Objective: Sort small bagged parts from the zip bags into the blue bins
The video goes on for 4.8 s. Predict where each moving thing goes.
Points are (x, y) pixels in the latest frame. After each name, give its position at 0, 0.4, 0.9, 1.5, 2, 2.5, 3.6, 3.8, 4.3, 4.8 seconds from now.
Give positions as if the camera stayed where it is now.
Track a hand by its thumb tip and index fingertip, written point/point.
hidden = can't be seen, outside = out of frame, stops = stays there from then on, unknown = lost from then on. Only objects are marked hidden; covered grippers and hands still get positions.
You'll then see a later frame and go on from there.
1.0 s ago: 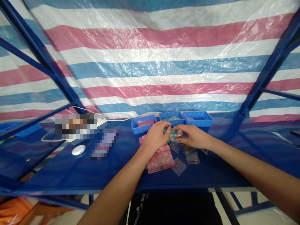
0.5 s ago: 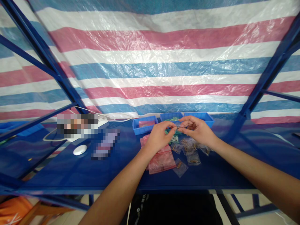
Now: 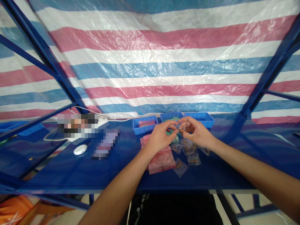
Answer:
small clear zip bag of parts: (180, 128) (179, 128) (177, 127) (177, 128) (178, 128) (178, 127) (180, 127) (178, 126) (178, 126) (176, 122)
left hand: (177, 132)/(180, 125) (177, 132)/(178, 123) (175, 133)/(176, 124) (175, 131)/(177, 125) (173, 129)/(178, 128) (176, 128)/(178, 126) (179, 129)/(174, 123) (178, 128)/(173, 120) (176, 129)/(177, 127) (172, 127)/(177, 125)
right hand: (180, 132)/(179, 124) (180, 131)/(179, 124) (180, 131)/(178, 126) (180, 131)/(179, 128) (180, 128)/(179, 127) (181, 128)/(179, 126) (180, 130)/(183, 128) (180, 128)/(182, 127) (181, 129)/(180, 127) (183, 126)/(179, 125)

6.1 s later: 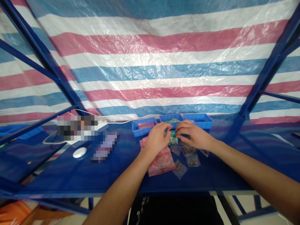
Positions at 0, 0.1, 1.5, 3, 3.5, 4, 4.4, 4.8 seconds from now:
small green zip bag of parts: (173, 134) (173, 134) (174, 125) (178, 126) (181, 126) (179, 126) (177, 125) (176, 124)
left hand: (168, 132)/(173, 129) (168, 132)/(173, 129) (177, 131)/(175, 124) (180, 134)/(177, 123) (178, 131)/(174, 124) (177, 130)/(175, 123) stops
right hand: (179, 137)/(175, 137) (176, 142)/(172, 143) (180, 130)/(179, 125) (179, 131)/(181, 132) (179, 131)/(179, 128) (178, 131)/(177, 126) stops

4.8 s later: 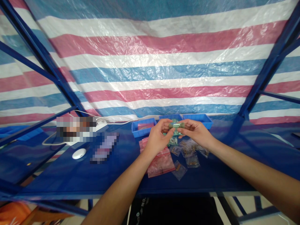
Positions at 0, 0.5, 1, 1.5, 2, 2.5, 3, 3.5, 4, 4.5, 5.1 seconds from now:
left hand: (176, 130)/(173, 123) (176, 129)/(172, 124) (174, 130)/(175, 128) (171, 129)/(175, 126) (179, 133)/(180, 129) (175, 132)/(174, 121) (169, 128)/(175, 129) (178, 132)/(176, 127) (174, 129)/(175, 126) (169, 129)/(173, 127) (168, 129)/(173, 124)
right hand: (179, 131)/(178, 126) (180, 129)/(179, 124) (182, 130)/(180, 126) (184, 125)/(181, 124) (182, 132)/(174, 131) (179, 131)/(178, 120) (184, 128)/(182, 128) (182, 129)/(177, 128) (179, 130)/(178, 123) (182, 128)/(180, 128) (182, 126)/(177, 121)

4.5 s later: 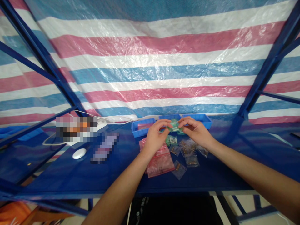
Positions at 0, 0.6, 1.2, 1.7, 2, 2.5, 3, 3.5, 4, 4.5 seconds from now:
pink zip bag of parts: (161, 163) (161, 163) (161, 163) (161, 163) (161, 163) (161, 163) (160, 161) (174, 131) (175, 128) (173, 129)
left hand: (169, 129)/(172, 127) (167, 129)/(172, 124) (170, 131)/(165, 116) (171, 134)/(171, 129) (169, 132)/(171, 130) (169, 134)/(170, 132) (169, 133)/(170, 131) (164, 121)/(169, 119) (173, 128)/(168, 117) (170, 124)/(167, 114)
right hand: (181, 128)/(179, 128) (182, 126)/(176, 121) (180, 130)/(175, 121) (177, 137)/(172, 133) (175, 141)/(171, 138) (173, 176)/(164, 159) (172, 156)/(169, 158) (186, 122)/(185, 126) (186, 119)/(185, 121) (179, 127)/(178, 123)

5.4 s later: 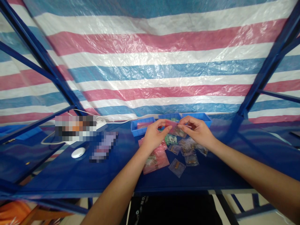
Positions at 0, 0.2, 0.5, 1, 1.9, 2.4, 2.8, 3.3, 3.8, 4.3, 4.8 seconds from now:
pink zip bag of parts: (175, 129) (172, 127) (174, 130) (174, 126) (174, 123) (176, 123) (173, 121) (177, 122) (174, 123) (175, 121) (172, 122)
left hand: (172, 127)/(170, 121) (172, 126)/(170, 120) (175, 129)/(172, 120) (173, 127)/(171, 123) (170, 127)/(170, 123) (167, 125)/(171, 124) (171, 124)/(170, 123) (171, 126)/(169, 119) (166, 125)/(169, 123) (173, 126)/(174, 124) (172, 126)/(175, 125)
right hand: (180, 126)/(180, 127) (179, 128)/(179, 127) (180, 127)/(179, 127) (179, 128)/(179, 128) (181, 125)/(180, 121) (185, 123)/(180, 122) (184, 123)/(179, 123) (181, 124)/(184, 118) (183, 125)/(180, 124) (185, 124)/(179, 124) (180, 127)/(178, 121)

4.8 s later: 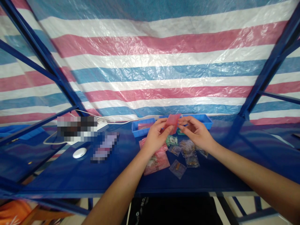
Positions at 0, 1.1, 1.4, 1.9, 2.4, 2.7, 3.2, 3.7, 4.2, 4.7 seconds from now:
pink zip bag of parts: (173, 123) (176, 129) (174, 125) (155, 115) (144, 122) (147, 123) stops
small green zip bag of parts: (173, 141) (173, 141) (173, 141) (173, 141) (173, 141) (173, 141) (173, 141) (173, 141) (175, 140) (175, 131)
left hand: (173, 127)/(176, 126) (167, 126)/(170, 125) (164, 126)/(170, 124) (153, 115)/(150, 108) (140, 121)/(137, 111) (143, 124)/(144, 117) (148, 124)/(148, 123) (152, 124)/(150, 129) (159, 123)/(161, 124) (174, 135)/(177, 127)
right hand: (181, 128)/(179, 122) (182, 126)/(180, 125) (184, 126)/(180, 126) (184, 127)/(178, 127) (183, 127)/(178, 129) (182, 128)/(178, 130) (179, 133)/(175, 132) (177, 148)/(169, 141) (181, 143)/(173, 142) (179, 133)/(175, 130)

